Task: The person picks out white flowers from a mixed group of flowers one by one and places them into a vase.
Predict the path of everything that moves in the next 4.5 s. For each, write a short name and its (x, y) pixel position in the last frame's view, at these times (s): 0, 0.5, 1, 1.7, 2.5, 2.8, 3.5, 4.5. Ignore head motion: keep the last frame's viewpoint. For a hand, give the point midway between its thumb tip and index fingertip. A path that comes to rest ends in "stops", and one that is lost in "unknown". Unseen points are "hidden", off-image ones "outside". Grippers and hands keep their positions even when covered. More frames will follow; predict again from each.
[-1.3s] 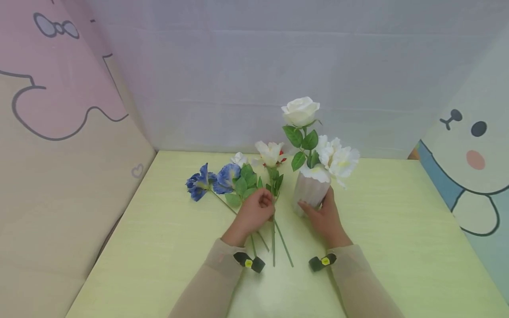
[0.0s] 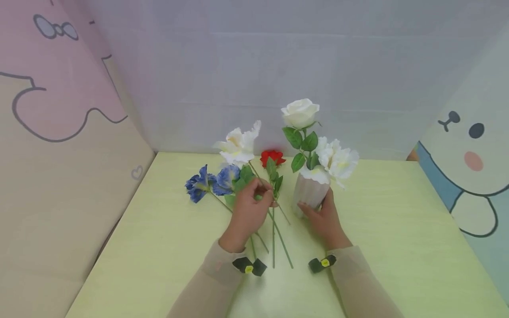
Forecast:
white iris with yellow markings: (243, 153) (245, 162) (250, 158) (222, 136) (240, 124) (253, 115) (259, 125) (278, 116)
left hand: (271, 192) (277, 193) (282, 182) (278, 155) (285, 147) (288, 144) (294, 145) (298, 145)

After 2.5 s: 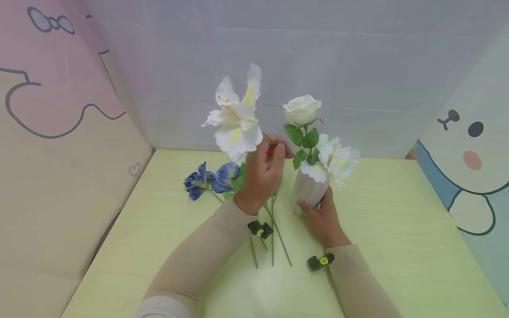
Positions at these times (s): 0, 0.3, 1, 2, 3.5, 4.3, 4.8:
white iris with yellow markings: (240, 122) (252, 112) (259, 122) (278, 113) (253, 107) (278, 119) (286, 125)
left hand: (285, 145) (289, 142) (294, 142) (299, 143) (290, 135) (300, 146) (302, 151)

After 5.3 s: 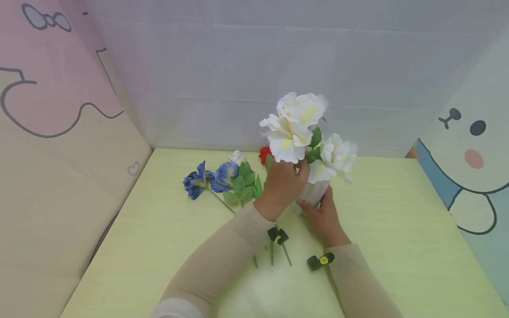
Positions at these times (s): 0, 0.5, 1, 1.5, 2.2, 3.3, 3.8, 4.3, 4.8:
white iris with yellow markings: (291, 131) (287, 137) (307, 140) (318, 141) (321, 145) (308, 151) stops
left hand: (304, 160) (303, 161) (300, 150) (313, 153) (312, 158) (278, 164) (261, 179) (246, 189) (239, 202)

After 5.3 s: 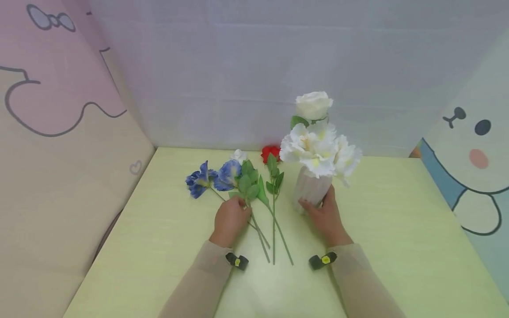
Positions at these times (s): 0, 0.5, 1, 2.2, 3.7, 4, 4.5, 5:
white rose with leafy stem: (247, 185) (245, 185) (244, 183) (246, 160) (212, 170) (208, 165) (202, 154) (211, 153)
left hand: (246, 208) (244, 207) (245, 202) (250, 193) (235, 180) (233, 173) (241, 165) (254, 160)

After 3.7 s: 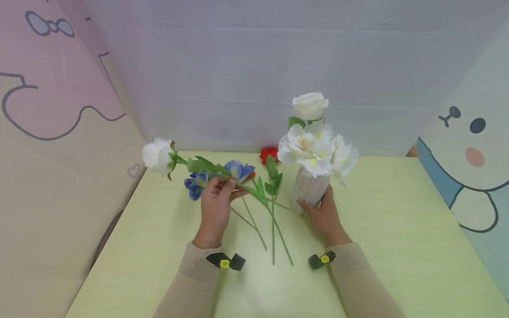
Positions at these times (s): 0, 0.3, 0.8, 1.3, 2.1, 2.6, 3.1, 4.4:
white rose with leafy stem: (205, 169) (200, 165) (196, 157) (204, 155) (223, 139) (236, 134) (250, 141) (290, 131)
left hand: (234, 181) (232, 174) (239, 166) (251, 161) (275, 154) (279, 159) (290, 168) (307, 159)

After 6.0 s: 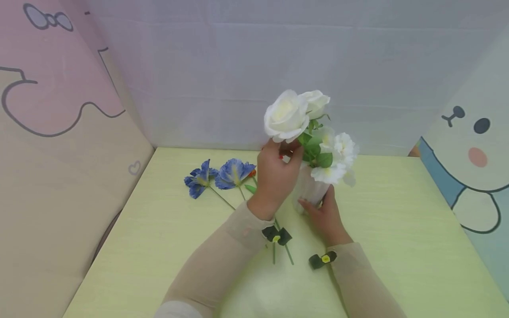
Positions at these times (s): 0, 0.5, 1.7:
white rose with leafy stem: (300, 134) (303, 146) (304, 146)
left hand: (299, 143) (300, 157) (273, 189)

